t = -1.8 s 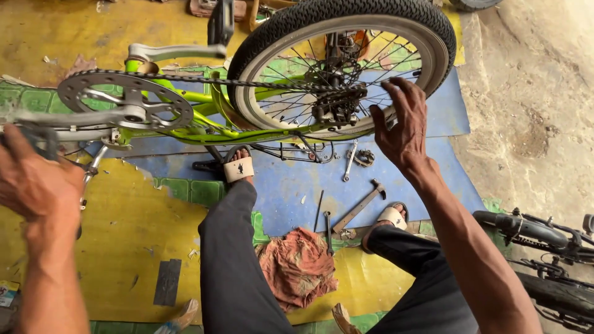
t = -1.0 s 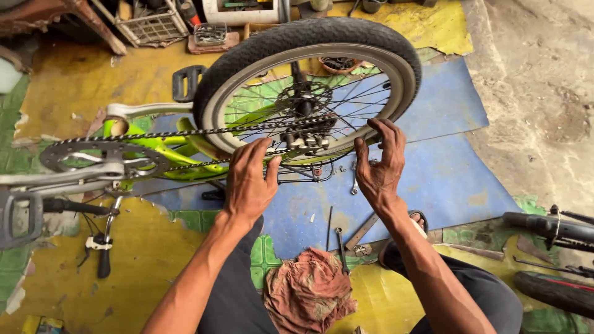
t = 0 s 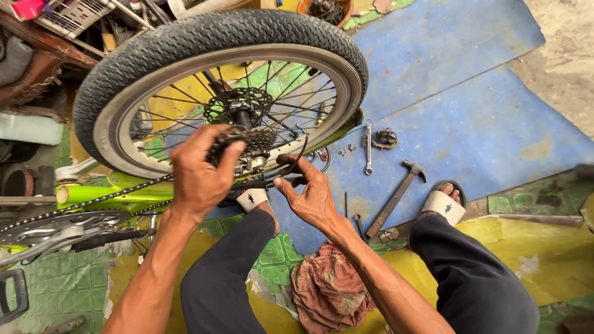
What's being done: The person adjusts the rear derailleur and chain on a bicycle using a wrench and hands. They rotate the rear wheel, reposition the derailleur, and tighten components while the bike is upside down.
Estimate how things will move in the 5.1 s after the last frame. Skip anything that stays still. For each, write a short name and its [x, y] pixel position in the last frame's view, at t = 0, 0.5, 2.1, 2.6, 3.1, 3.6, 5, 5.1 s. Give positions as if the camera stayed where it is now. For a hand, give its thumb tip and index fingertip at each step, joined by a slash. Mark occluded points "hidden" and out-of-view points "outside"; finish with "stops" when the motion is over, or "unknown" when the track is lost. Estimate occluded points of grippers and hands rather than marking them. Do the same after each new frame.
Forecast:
black rear derailleur: [227, 148] [213, 134] hidden [298, 76] [301, 106] [238, 158] stops
left hand: [238, 143]/[231, 131] [224, 133]/[214, 125] unknown
right hand: [276, 180]/[283, 158] [273, 185]/[284, 157] [273, 131]/[301, 131] [279, 136]/[307, 136] [272, 184]/[275, 151] [295, 157]/[303, 131] [339, 216]/[339, 197] [337, 216]/[338, 198]

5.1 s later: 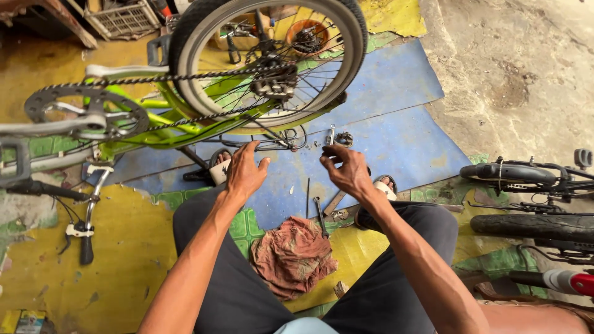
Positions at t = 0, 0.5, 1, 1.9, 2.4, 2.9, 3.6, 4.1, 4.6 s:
bicycle rear wheel: [269, 58] [269, 58] [271, 45] [273, 42] [272, 49] [274, 47] [266, 49] [266, 49] [267, 55]
black rear derailleur: [275, 81] [275, 81] [282, 78] [267, 66] [276, 71] [279, 75] [280, 78] [281, 77] [281, 95]
left hand: [267, 159]/[256, 141] [260, 114]/[246, 112] [288, 93]/[280, 66] [277, 59]/[266, 62] [287, 68]/[276, 66] [294, 70]/[279, 68] [299, 78]/[282, 75] [297, 80]/[281, 75] [297, 101]/[283, 94]
right hand: [324, 157]/[324, 148] [349, 84]/[368, 58] [341, 41]/[357, 15] [345, 44]/[359, 19] [348, 46]/[359, 20] [355, 43]/[362, 23] [392, 120]/[402, 91] [394, 93]/[401, 74] [361, 12]/[338, 37]

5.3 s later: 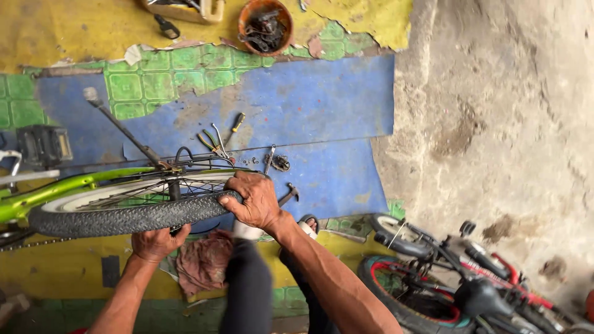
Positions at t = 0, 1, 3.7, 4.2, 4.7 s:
bicycle rear wheel: [144, 202] [154, 204] [187, 191] [162, 164] [157, 156]
left hand: [188, 220]/[177, 208] [196, 216]/[182, 217] [149, 223]/[134, 243] [159, 199]/[116, 235] [155, 208]/[128, 226]
right hand: [220, 200]/[231, 190] [234, 200]/[236, 192] [268, 180]/[224, 166] [264, 174]/[235, 178] [265, 169]/[222, 169]

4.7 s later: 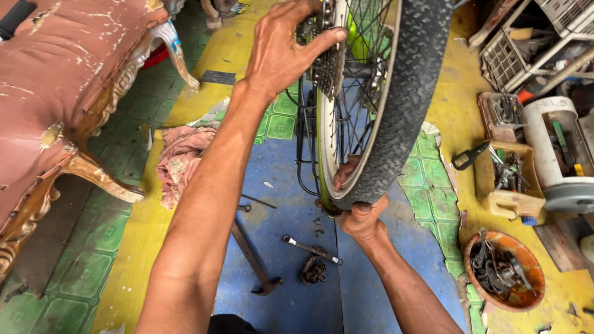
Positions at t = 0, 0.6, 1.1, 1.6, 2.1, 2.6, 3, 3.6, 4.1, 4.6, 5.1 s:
bicycle rear wheel: [381, 83] [373, 78] [362, 47] [366, 61] [343, 52] [312, 53] [308, 43] [313, 65] [331, 80] [354, 79] [358, 83]
black rear derailleur: [306, 30] [317, 6] [312, 2] [310, 10] [302, 2] hidden hidden hidden [297, 3] [309, 3] [310, 4]
left hand: [341, 35]/[320, 8] outside/[315, 4] outside outside [319, 1]/[303, 12] [270, 24]/[273, 22] outside [257, 55]/[255, 53] [310, 1]/[301, 8] [328, 5]/[305, 17] [331, 5]/[307, 17]
right hand: [364, 215]/[354, 159] [364, 206]/[348, 160] [349, 201]/[336, 171] [359, 198]/[343, 164] [344, 198]/[338, 154] [323, 213]/[323, 157] [322, 210]/[318, 151] [329, 215]/[324, 156] [341, 214]/[337, 161] [347, 211]/[339, 169] [347, 211]/[336, 179]

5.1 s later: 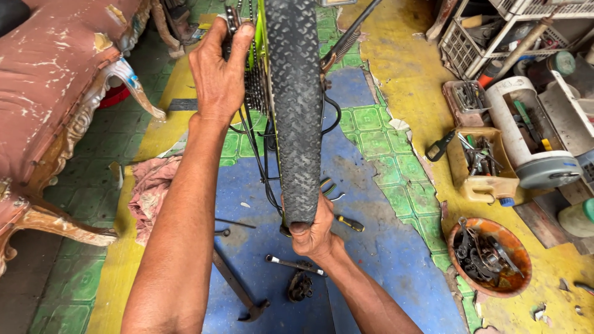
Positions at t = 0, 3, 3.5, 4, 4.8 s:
silver ring wrench: [296, 265] [296, 265] [296, 265] [290, 263] [364, 137]
right hand: [296, 229]/[290, 196] [307, 239]/[312, 230] [327, 211]/[329, 198] [285, 252]/[286, 238] [364, 143]/[359, 132]

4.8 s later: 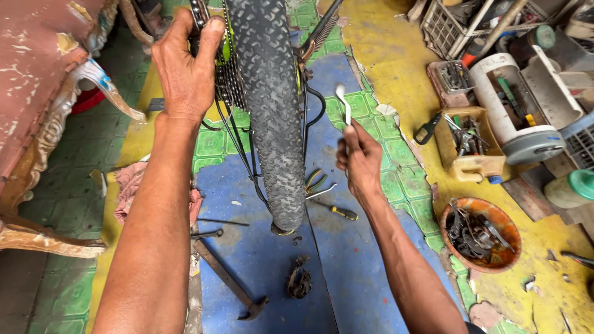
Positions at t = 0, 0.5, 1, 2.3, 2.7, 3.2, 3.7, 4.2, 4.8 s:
silver ring wrench: [348, 125] [341, 122] [332, 122] [333, 126] [326, 121] [319, 116] [332, 122] [360, 126] [344, 114]
black rear derailleur: [198, 23] [200, 21] [199, 24] [192, 32] [192, 31] [191, 29] [191, 27] [206, 26] [212, 26]
left hand: [217, 22]/[198, 36] [219, 23]/[198, 36] [218, 25]/[199, 33] [203, 29]/[196, 28] [192, 34]/[192, 22] [182, 39]/[177, 31] [200, 28]/[192, 29] [223, 24]/[199, 16] [232, 22]/[210, 17]
right hand: [348, 131]/[343, 120] [333, 110]/[326, 119] [326, 116]/[319, 107] [324, 115]/[316, 106] [320, 119]/[319, 97] [315, 116]/[322, 93] [328, 117]/[326, 99] [340, 103]/[331, 100] [334, 128]/[336, 125]

